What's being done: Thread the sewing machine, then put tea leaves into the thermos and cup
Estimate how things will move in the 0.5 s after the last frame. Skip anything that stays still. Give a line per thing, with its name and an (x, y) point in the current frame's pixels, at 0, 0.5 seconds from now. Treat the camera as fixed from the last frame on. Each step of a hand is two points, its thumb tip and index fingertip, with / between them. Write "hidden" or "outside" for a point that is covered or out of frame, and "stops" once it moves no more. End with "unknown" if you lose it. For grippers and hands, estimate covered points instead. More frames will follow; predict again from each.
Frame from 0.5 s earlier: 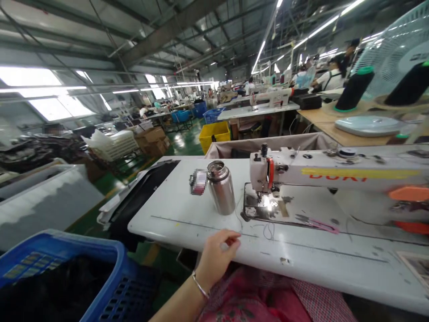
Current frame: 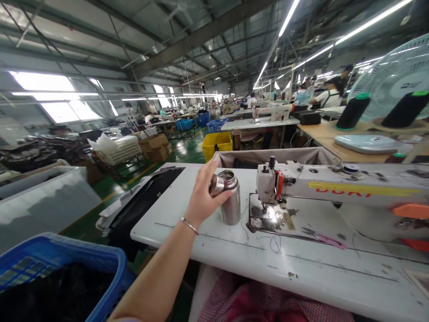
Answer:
left hand: (232, 192)/(218, 163) (242, 189)/(233, 170)

